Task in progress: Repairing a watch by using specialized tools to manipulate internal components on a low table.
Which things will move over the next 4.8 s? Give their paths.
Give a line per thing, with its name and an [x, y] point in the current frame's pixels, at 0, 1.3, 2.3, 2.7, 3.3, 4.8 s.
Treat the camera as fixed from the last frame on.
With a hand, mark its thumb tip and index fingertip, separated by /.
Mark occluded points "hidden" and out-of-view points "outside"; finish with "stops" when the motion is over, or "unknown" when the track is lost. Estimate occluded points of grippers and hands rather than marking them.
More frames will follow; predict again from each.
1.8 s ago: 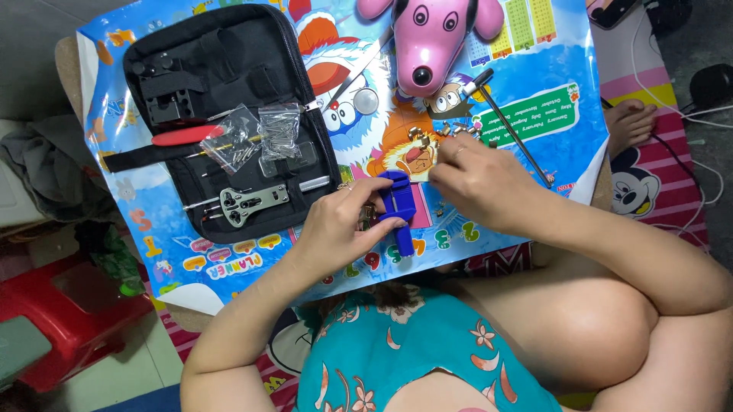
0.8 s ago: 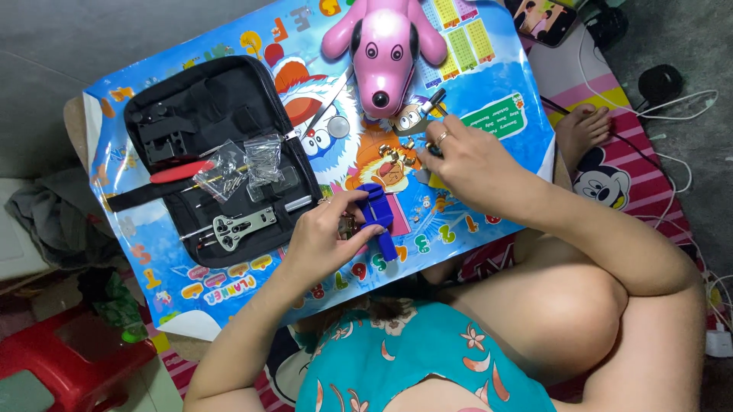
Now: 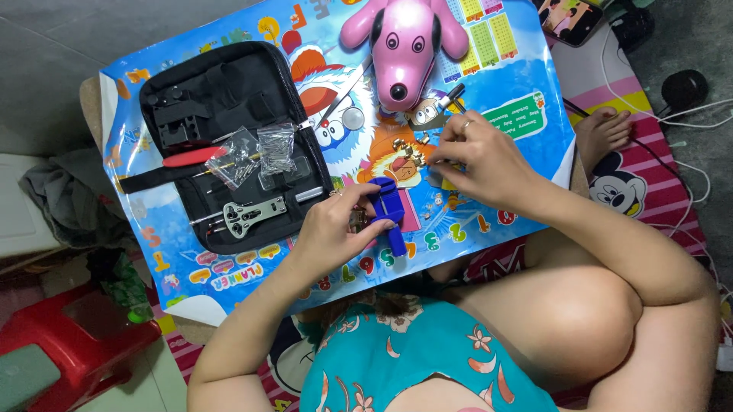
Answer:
gold wristwatch: [359, 217] [347, 216] [302, 196] [302, 201] [287, 239] hidden
smartphone: [569, 18] [569, 18] [559, 5] [552, 8] outside outside
left hand: [384, 222]/[379, 189] [382, 209]/[375, 185] [325, 173]/[319, 173] [324, 175]/[321, 173] [314, 210]/[315, 208] [114, 33]/[116, 21]
right hand: [439, 163]/[435, 161] [556, 59]/[558, 67] [551, 38]/outside [545, 41]/outside [625, 12]/outside [133, 14]/outside

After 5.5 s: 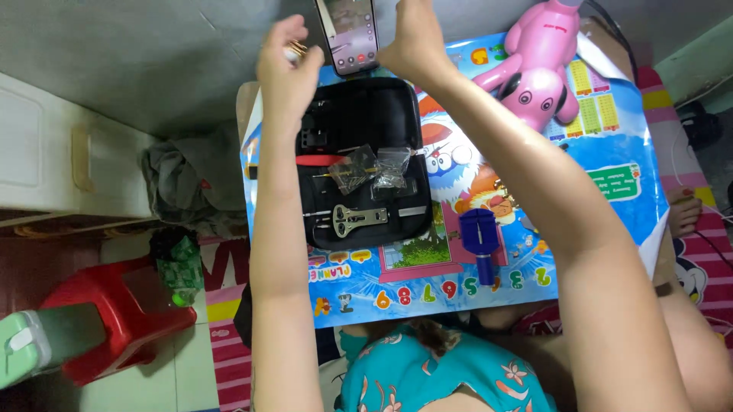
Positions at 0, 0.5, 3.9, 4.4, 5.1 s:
gold wristwatch: [294, 53] [313, 61] hidden hidden [470, 199]
smartphone: [349, 32] [339, 14] [353, 62] stops
left hand: [313, 53]/[302, 19] [327, 68]/[328, 20] unknown

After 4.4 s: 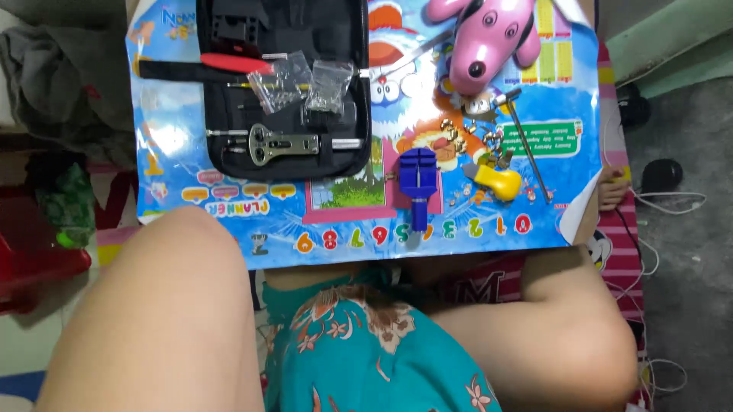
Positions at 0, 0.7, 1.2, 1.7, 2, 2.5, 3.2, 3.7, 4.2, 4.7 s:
gold wristwatch: hidden [391, 138] [386, 148] [382, 145] [375, 147] [374, 156] [374, 156] [383, 176] stops

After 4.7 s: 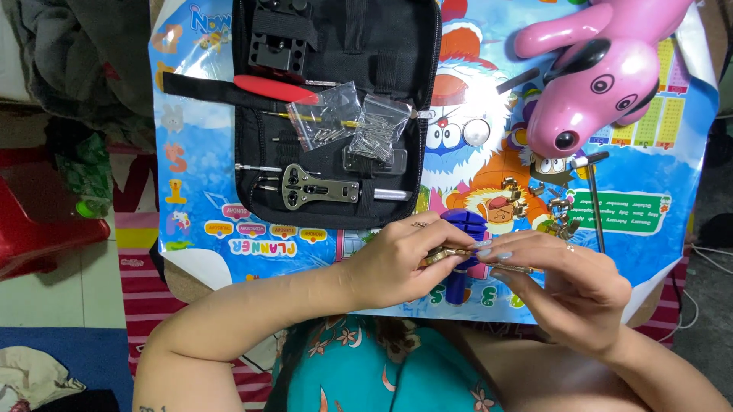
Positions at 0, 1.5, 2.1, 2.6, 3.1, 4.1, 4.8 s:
gold wristwatch: [442, 254] [445, 274] [442, 283] [455, 239] [459, 233] stops
left hand: [459, 258]/[473, 242] [468, 242]/[482, 232] [461, 240]/[489, 234] [466, 260]/[488, 219] [457, 239]/[458, 233] [463, 234]/[465, 230] [463, 235]/[465, 231]
right hand: [502, 276]/[500, 261] [501, 282]/[490, 280] [468, 292]/[466, 282] [478, 239]/[474, 229] [486, 234]/[478, 219] [494, 241]/[493, 239] [498, 238]/[497, 239]

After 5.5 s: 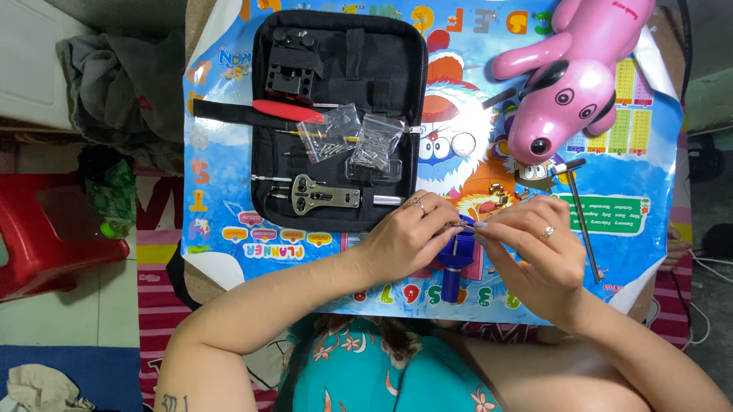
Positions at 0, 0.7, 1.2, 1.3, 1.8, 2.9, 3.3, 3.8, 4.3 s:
left hand: [458, 228]/[461, 223] [461, 229]/[466, 229] [460, 226]/[469, 223] [460, 226]/[470, 224] [464, 228]/[472, 224] [461, 233]/[470, 221] [434, 231]/[461, 214] [442, 225]/[468, 222] [451, 227]/[459, 215]

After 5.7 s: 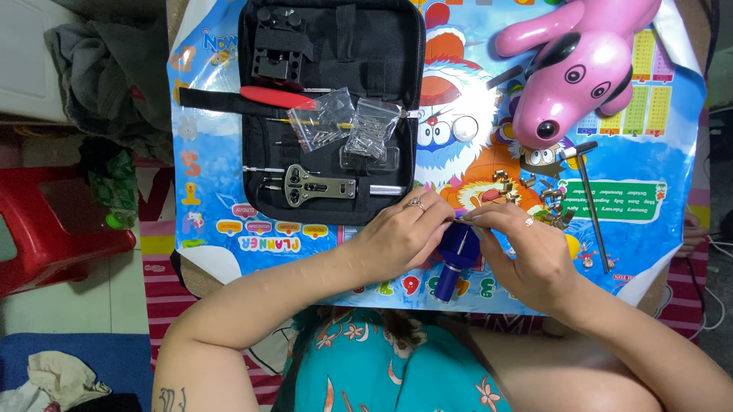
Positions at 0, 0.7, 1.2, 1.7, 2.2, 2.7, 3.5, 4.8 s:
small watchmaker's hammer: [591, 207] [591, 207] [595, 205] [552, 304] [513, 275] [505, 274] [505, 256] [450, 248]
left hand: [448, 224]/[454, 217] [454, 223]/[455, 220] [451, 227]/[450, 226] [450, 225]/[447, 224] [449, 227]/[445, 225] [445, 229]/[442, 230] [444, 224]/[452, 224] [449, 229]/[458, 217]
right hand: [476, 226]/[470, 220] [519, 219]/[525, 209] [602, 244]/[612, 209] [570, 307]/[561, 292] [545, 298]/[536, 283] [535, 299]/[526, 286] [505, 256]/[509, 234] [477, 232]/[474, 234]

